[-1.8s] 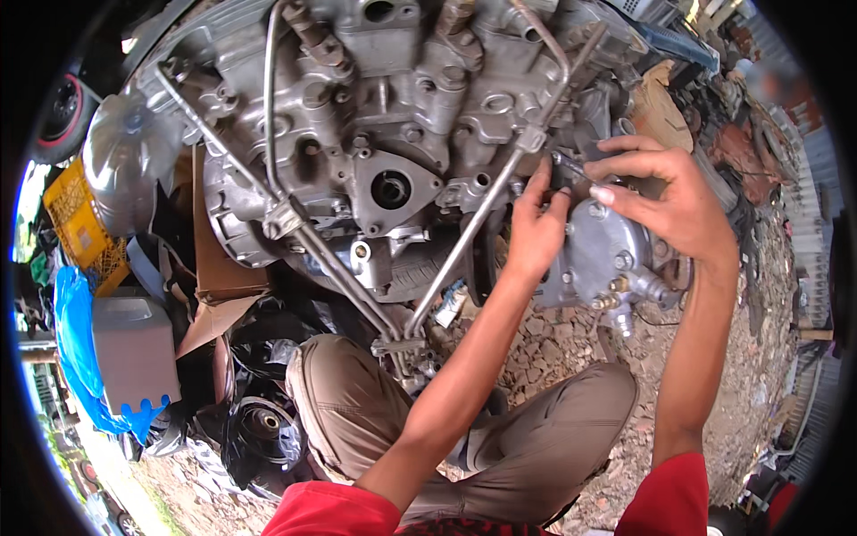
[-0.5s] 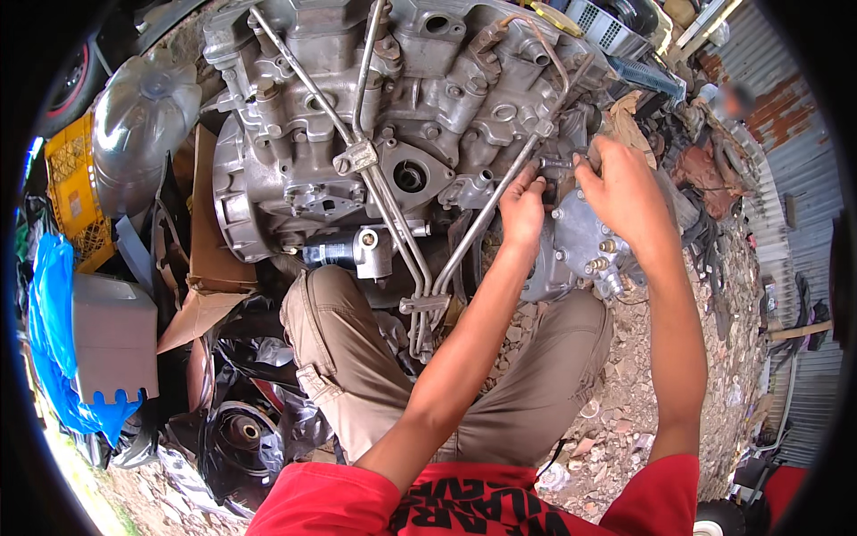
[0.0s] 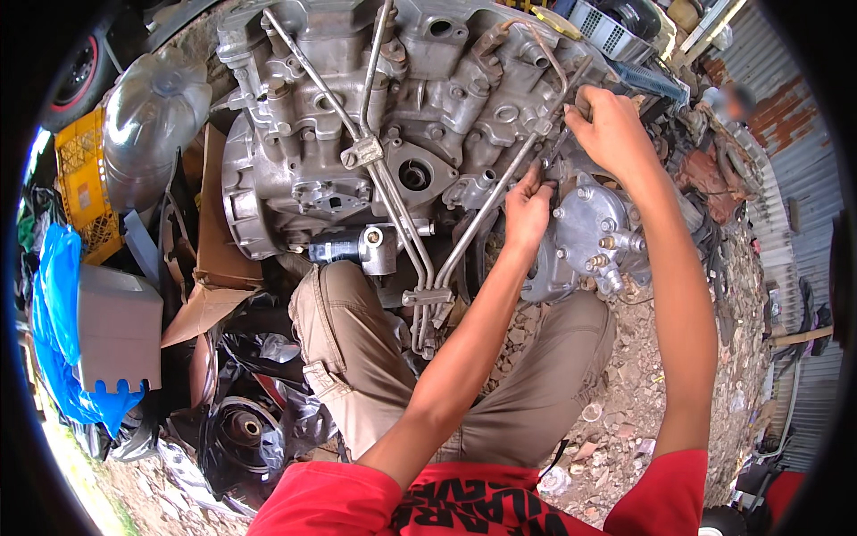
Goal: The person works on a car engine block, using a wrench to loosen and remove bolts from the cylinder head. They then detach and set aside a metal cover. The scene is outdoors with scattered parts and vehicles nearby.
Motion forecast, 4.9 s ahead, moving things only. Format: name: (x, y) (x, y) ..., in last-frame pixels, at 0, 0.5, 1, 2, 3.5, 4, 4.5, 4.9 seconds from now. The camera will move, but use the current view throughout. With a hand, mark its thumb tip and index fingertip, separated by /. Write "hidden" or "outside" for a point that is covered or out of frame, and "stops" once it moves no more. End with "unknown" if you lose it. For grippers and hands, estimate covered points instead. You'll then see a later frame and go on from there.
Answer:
small metal wrench: (560, 138) (568, 139) (572, 153) (570, 168) (558, 137) (563, 147) (576, 172) (570, 168)
left hand: (547, 189)/(536, 161) (549, 203)/(538, 161) (542, 206)/(537, 161) (549, 177)/(543, 161) (542, 185)/(536, 165) (537, 193)/(536, 162) (533, 184)/(532, 162) (535, 174)/(537, 161)
right hand: (569, 111)/(587, 113) (575, 108)/(585, 109) (580, 144)/(588, 142) (592, 181)/(590, 169) (564, 106)/(572, 101) (562, 116)/(564, 121) (582, 177)/(589, 174) (587, 174)/(590, 165)

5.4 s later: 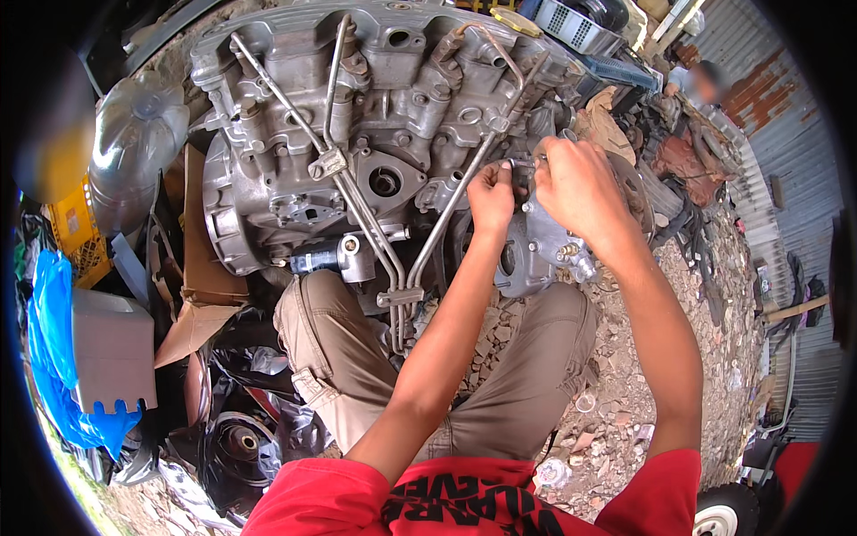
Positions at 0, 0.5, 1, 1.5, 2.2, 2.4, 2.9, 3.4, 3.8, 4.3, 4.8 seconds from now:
small metal wrench: (529, 163) (519, 136) (523, 145) (522, 150) (520, 159) (508, 165) (520, 142) (518, 138) (528, 137) (536, 155) (535, 163)
left hand: (509, 167)/(516, 167) (510, 164)/(511, 161) (509, 181)/(503, 162) (503, 179)/(501, 159) (507, 177)/(512, 160) (504, 181)/(501, 162) (516, 189)/(500, 166) (518, 192)/(505, 158) (518, 194)/(503, 154) (511, 191)/(498, 154) (518, 184)/(508, 157)
right hand: (547, 165)/(551, 162) (526, 107)/(534, 102) (530, 118)/(539, 116) (544, 171)/(546, 177) (532, 159)/(541, 159) (521, 158)/(536, 159) (528, 117)/(543, 116) (515, 113)/(524, 105) (528, 113)/(538, 111) (531, 138)/(544, 145) (554, 167)/(558, 153)

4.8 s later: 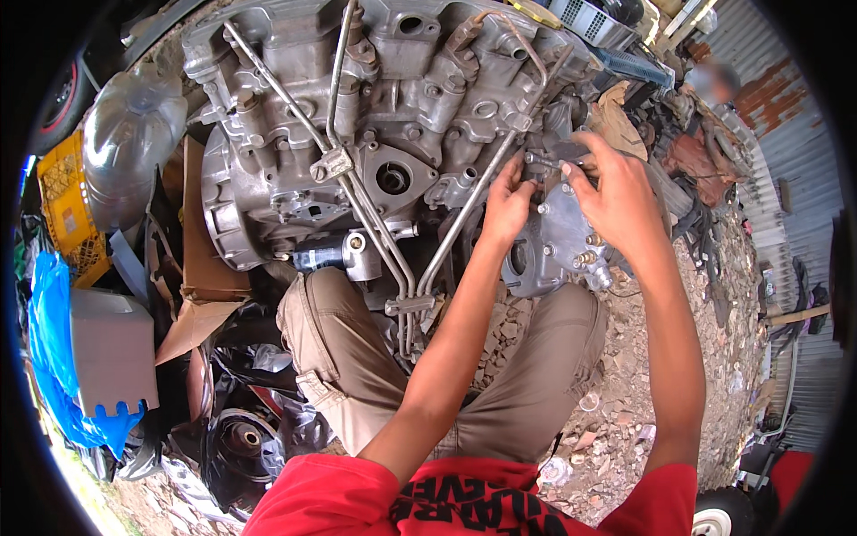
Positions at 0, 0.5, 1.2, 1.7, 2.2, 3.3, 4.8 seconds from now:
small metal wrench: (553, 162) (553, 159) (552, 165) (539, 131) (537, 129) (541, 167) (527, 150)
left hand: (532, 181)/(522, 153) (532, 176)/(531, 159) (535, 192)/(525, 163) (531, 181)/(523, 162) (532, 186)/(518, 157) (520, 170)/(518, 148) (511, 164)/(522, 155)
right hand: (573, 168)/(577, 153) (576, 163)/(581, 154) (569, 168)/(572, 161) (548, 97)/(555, 91) (539, 93)/(553, 90) (555, 170)/(563, 171) (544, 145)/(540, 138)

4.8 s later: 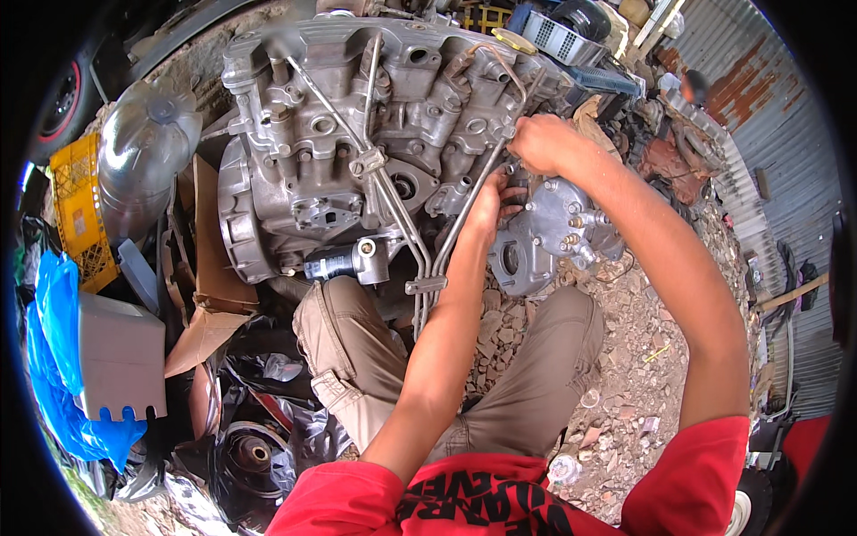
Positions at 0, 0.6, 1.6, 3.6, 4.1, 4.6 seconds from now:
small metal wrench: (513, 162) (514, 157) (530, 168) (525, 154) (524, 167) (522, 167)
left hand: (500, 176)/(508, 168) (507, 187)/(510, 171) (506, 188)/(506, 169) (518, 201)/(503, 165) (515, 202)/(502, 164) (513, 192)/(499, 168)
right hand: (528, 156)/(523, 150) (517, 148)/(522, 134) (553, 178)/(555, 175) (534, 132)/(541, 133) (548, 177)/(547, 172) (531, 161)/(544, 162)

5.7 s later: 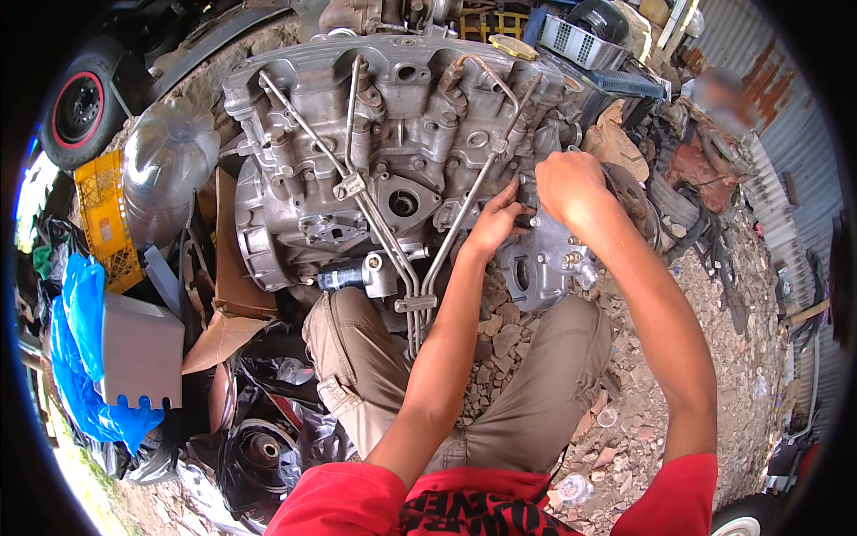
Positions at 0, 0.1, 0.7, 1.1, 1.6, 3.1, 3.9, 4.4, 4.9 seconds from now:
small metal wrench: (532, 180) (532, 179) (533, 180) (530, 179) (527, 176) (522, 153) (529, 165) (531, 172) (532, 178)
left hand: (521, 205)/(515, 178) (520, 206)/(513, 179) (523, 201)/(517, 179) (522, 190)/(522, 178) (519, 182)/(528, 175) (524, 178)/(514, 171) (521, 193)/(517, 179) stops
right hand: (546, 188)/(558, 187) (546, 192)/(559, 190) (543, 190)/(563, 188) (535, 185)/(555, 184) (537, 184)/(552, 189) (528, 122)/(542, 123) (534, 142)/(546, 144) (506, 206)/(546, 175) (547, 182)/(562, 184)

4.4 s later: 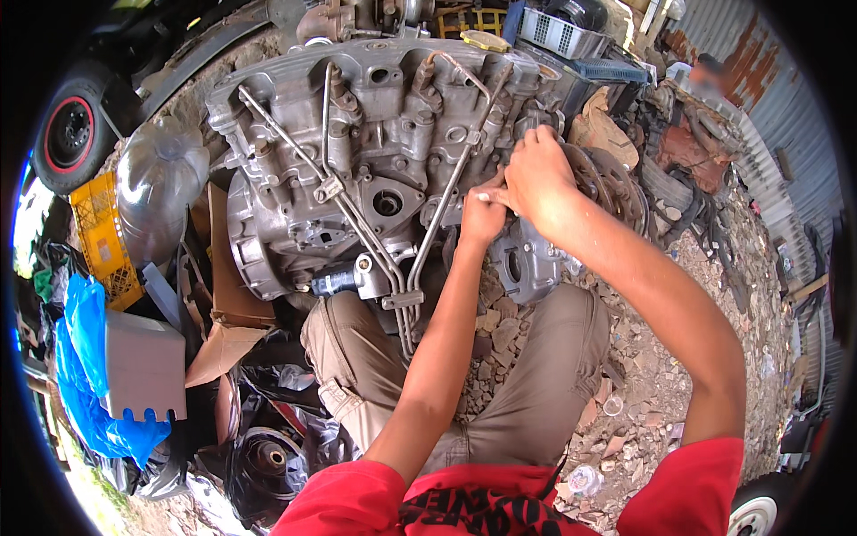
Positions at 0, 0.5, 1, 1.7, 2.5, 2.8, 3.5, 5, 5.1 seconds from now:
right hand: (495, 200)/(533, 167) (533, 173)/(549, 175) (531, 166)/(546, 169) (516, 126)/(530, 125) (515, 177)/(531, 166) (530, 181)/(540, 176) (511, 129)/(531, 127) (533, 169)/(548, 169) (530, 167)/(543, 168)

